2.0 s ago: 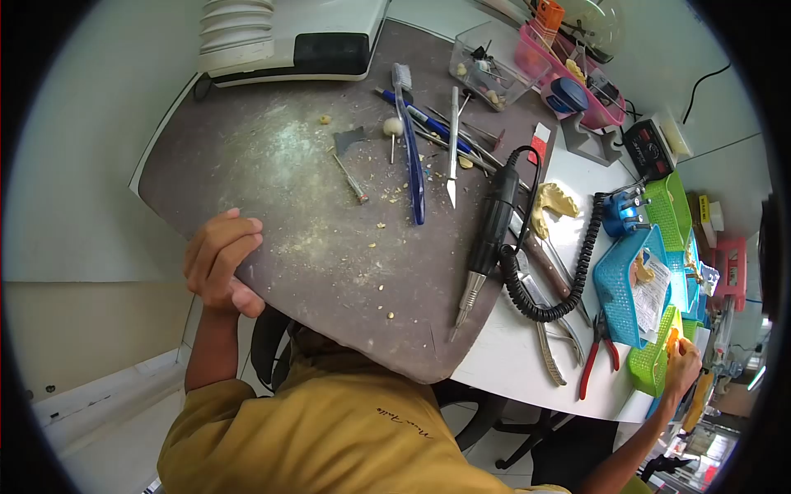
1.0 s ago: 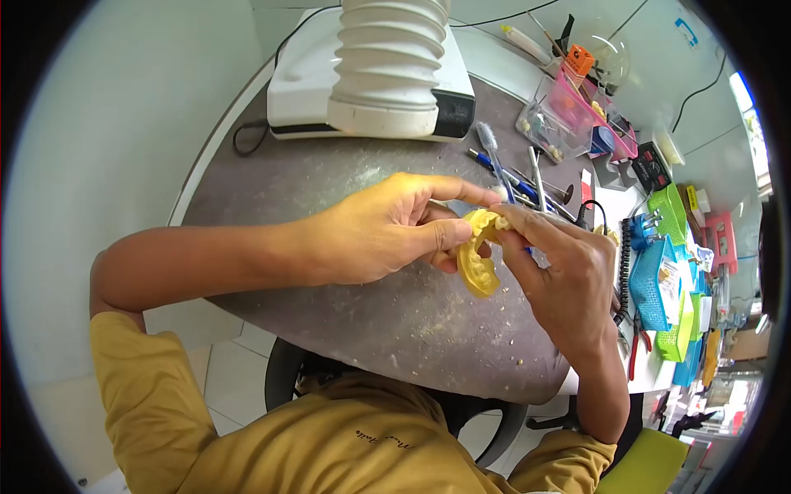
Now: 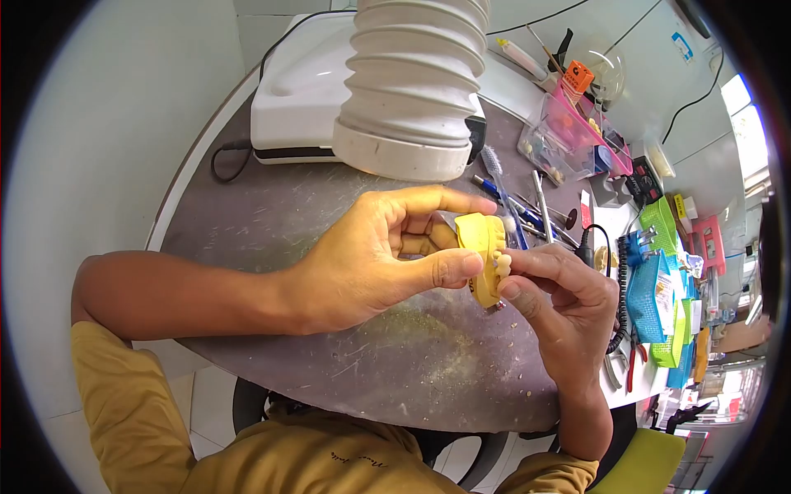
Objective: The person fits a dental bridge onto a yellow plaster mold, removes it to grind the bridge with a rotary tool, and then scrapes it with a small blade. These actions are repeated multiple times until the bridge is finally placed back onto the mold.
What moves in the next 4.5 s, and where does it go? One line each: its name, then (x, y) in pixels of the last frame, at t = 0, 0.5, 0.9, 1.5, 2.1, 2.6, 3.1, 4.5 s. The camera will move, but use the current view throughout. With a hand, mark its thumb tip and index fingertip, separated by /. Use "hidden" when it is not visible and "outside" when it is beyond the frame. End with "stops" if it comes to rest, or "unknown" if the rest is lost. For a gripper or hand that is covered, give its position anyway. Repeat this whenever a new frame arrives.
yellow plaster dental mold: (482, 254) (480, 263) (480, 264) (478, 255) (451, 266) (465, 243) stops
ivory dental bridge: (502, 263) (501, 268) (501, 266) (510, 270) (494, 276) (474, 287) (468, 316) (459, 257)
black corded rotary tool: (585, 247) (585, 247) (585, 247) (585, 247) (585, 247) (585, 247) (579, 296) (533, 344)
left hand: (480, 265)/(491, 208) (479, 270)/(487, 217) (477, 255)/(490, 214) (475, 262)/(492, 206) (430, 275)/(473, 233) (476, 295)/(478, 266) (472, 307)/(470, 291) (448, 259)/(455, 245)
right hand: (501, 283)/(502, 254) (502, 288)/(510, 270) (511, 289)/(514, 260) (511, 285)/(527, 263) (507, 294)/(520, 274) (489, 313)/(501, 288) (565, 329)/(587, 350) (474, 322)/(504, 280)

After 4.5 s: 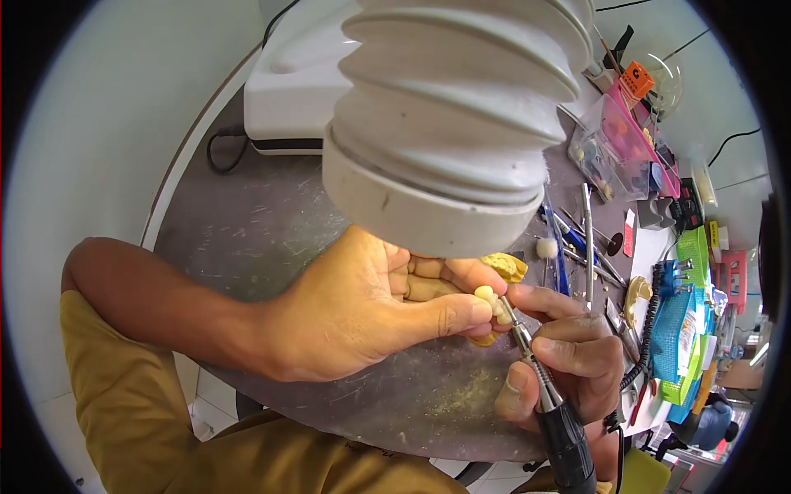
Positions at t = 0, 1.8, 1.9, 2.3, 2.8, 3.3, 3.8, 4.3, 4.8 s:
black corded rotary tool: (554, 414) (554, 421) (555, 421) (555, 420) (556, 420) (556, 419) (554, 421) (576, 409) (669, 368)

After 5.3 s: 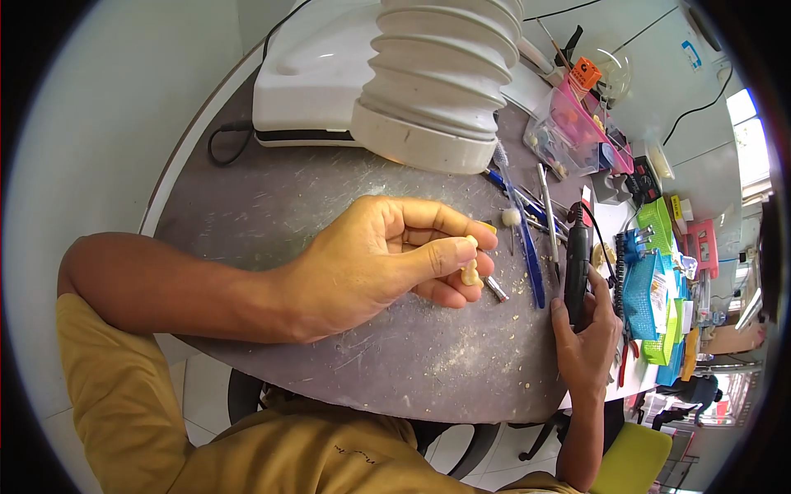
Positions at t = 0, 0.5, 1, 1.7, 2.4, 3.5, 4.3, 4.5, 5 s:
yellow plaster dental mold: (489, 228) (489, 228) (457, 260) (464, 277) (467, 275) (473, 276) (462, 269) (462, 268) (483, 267)
ivory dental bridge: (471, 262) (477, 261) (496, 245) (482, 274) (487, 286) (492, 280) (488, 276) (485, 271) (499, 262)
black corded rotary tool: (577, 272) (570, 240) stops
left hand: (470, 244)/(488, 240) (469, 241)/(492, 241) (452, 219)/(472, 215) (441, 279)/(464, 250) (468, 307)/(471, 262) (473, 308)/(480, 254) (479, 314)/(478, 244) (480, 309)/(478, 243) (480, 297)/(489, 249)
right hand: (563, 299)/(586, 264) (537, 294)/(572, 263) (507, 261)/(516, 244) (491, 276)/(496, 262) (500, 294)/(497, 273) (502, 291)/(497, 267) (468, 300)/(490, 258) (475, 296)/(491, 255) (479, 296)/(512, 242)

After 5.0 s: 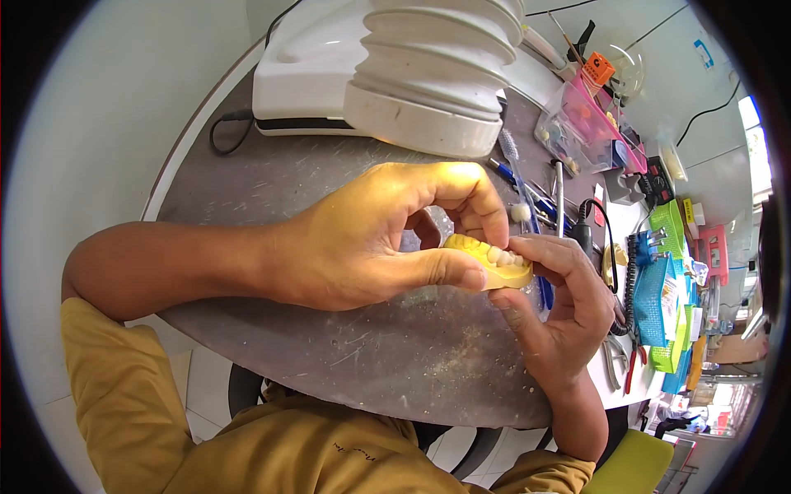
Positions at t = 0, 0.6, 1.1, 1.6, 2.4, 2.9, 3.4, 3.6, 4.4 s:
yellow plaster dental mold: (488, 263) (481, 262) (455, 270) (426, 307) stops
ivory dental bridge: (506, 258) hidden hidden (446, 289) (439, 297) stops
small flat dark gray blade: hidden (485, 223) (485, 223) (482, 230) (518, 310) (487, 301) (482, 306) (493, 308) (493, 306)
left hand: (483, 294)/(494, 244) (449, 307)/(479, 271) (461, 327)/(461, 284) (429, 270)/(435, 262) (427, 295)/(423, 281) stops
right hand: (484, 294)/(520, 238) (600, 225)/(605, 199) (626, 228)/(624, 217) (501, 230)/(491, 209) (511, 311)/(505, 289) (501, 296)/(503, 279) (499, 301)/(494, 285) (502, 305)/(498, 288) (502, 306)/(500, 286)

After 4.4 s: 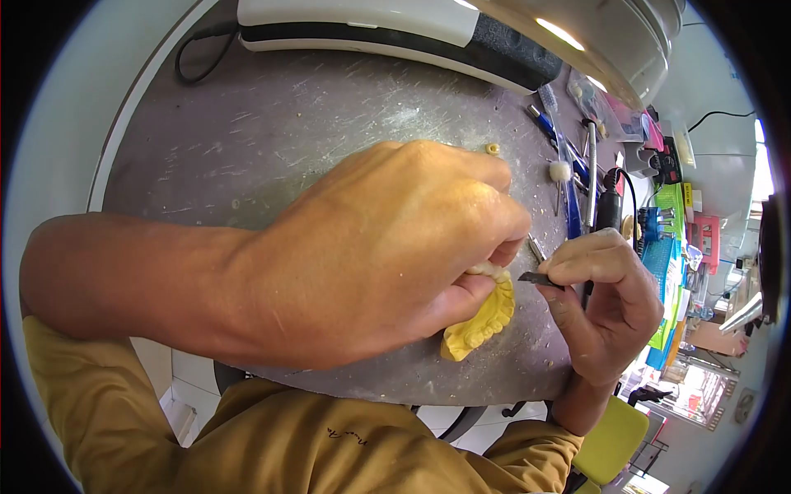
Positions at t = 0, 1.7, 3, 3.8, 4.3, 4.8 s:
small flat dark gray blade: (539, 279) (526, 279) (514, 277) (511, 277) (509, 274) hidden
right hand: (549, 279)/(558, 260) (551, 279)/(547, 264) (512, 281)/(520, 267) (518, 273)/(516, 262) (520, 270)/(519, 256) (522, 262)/(520, 249)

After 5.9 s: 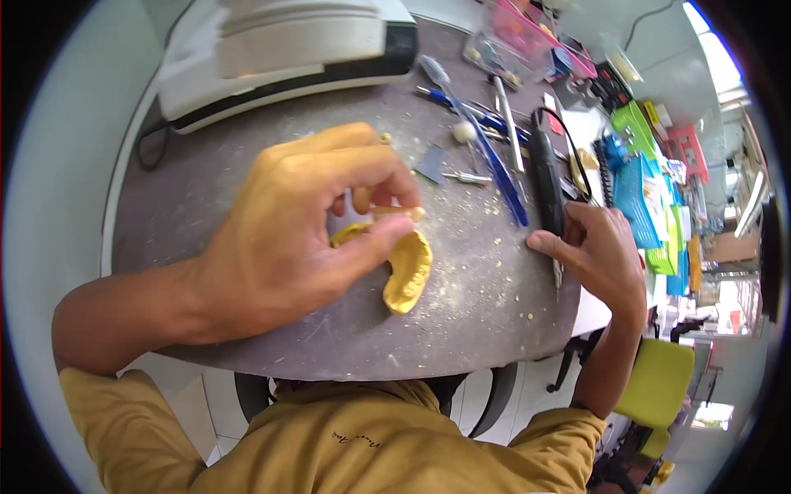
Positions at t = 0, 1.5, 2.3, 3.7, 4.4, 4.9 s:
ivory dental bridge: (399, 214) (416, 179) (412, 175) (412, 179) stops
black corded rotary tool: (548, 198) (557, 242) (522, 268) stops
left hand: (384, 214)/(387, 200) (400, 186)/(419, 177) (404, 176)/(418, 180) (406, 182)/(421, 181) stops
right hand: (529, 238)/(577, 245) (462, 204)/(476, 142) (432, 244)/(470, 196) (432, 255)/(465, 198) (433, 261)/(466, 202) (439, 250)/(470, 197)

